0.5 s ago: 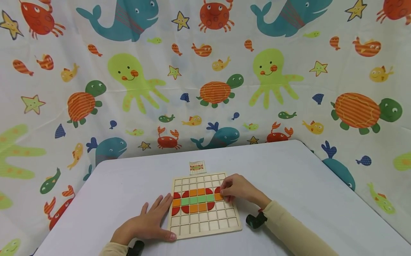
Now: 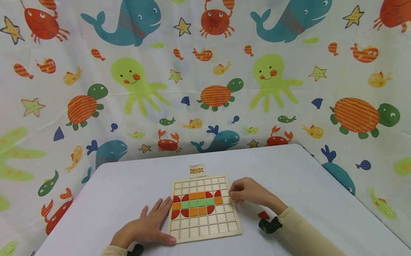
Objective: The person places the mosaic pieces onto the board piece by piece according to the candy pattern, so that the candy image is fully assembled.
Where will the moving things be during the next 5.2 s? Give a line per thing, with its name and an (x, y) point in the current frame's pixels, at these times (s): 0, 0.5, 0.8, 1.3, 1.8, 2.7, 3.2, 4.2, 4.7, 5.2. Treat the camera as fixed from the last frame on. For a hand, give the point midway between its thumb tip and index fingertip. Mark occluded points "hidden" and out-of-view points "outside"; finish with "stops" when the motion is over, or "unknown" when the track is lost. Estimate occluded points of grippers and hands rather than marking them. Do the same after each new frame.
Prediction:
red quarter-circle mosaic tile: (263, 215) (263, 215) (263, 215) (261, 214) (253, 207) (229, 202) (222, 203) (220, 208) stops
right hand: (226, 196) (246, 207) (259, 213) (261, 217) (251, 211) (224, 202) (218, 203) (217, 207) stops

